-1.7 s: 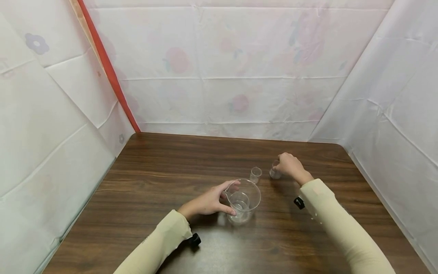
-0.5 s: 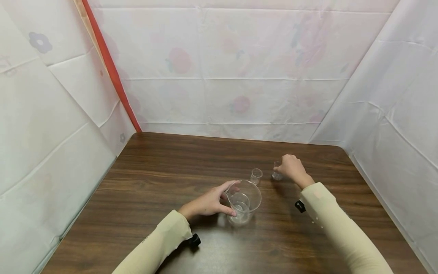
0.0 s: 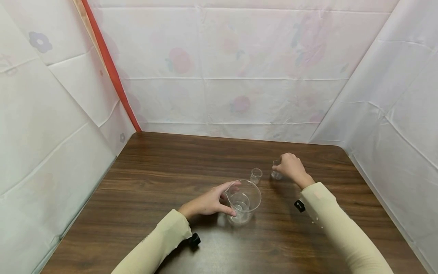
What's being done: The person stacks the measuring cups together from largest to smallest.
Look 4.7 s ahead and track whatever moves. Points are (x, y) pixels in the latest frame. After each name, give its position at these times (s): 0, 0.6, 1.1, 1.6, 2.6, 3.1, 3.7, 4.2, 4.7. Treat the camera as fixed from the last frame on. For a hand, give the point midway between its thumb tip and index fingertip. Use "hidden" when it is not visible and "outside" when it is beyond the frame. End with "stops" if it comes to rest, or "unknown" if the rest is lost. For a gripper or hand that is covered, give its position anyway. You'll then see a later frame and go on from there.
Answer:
medium clear measuring cup: (277, 170) (277, 168) (275, 167) (274, 166) (272, 164) (272, 164) (271, 164) stops
right hand: (272, 166) (271, 164) (269, 162) (268, 161) (267, 159) (266, 159) (264, 159) stops

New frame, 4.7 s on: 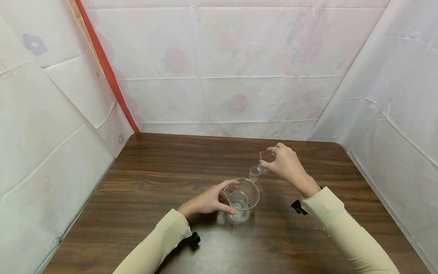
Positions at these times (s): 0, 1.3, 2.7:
right hand: (259, 158) (254, 159) (249, 162)

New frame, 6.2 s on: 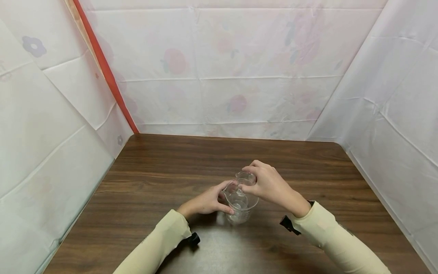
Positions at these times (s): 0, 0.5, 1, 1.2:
right hand: (236, 180) (233, 184) (232, 187) (231, 188)

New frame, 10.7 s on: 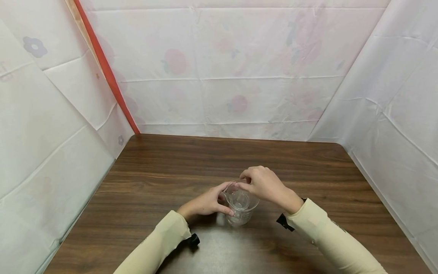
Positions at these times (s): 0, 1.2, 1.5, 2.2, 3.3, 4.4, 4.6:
right hand: (233, 184) (237, 179) (239, 178) (240, 175) (244, 173) stops

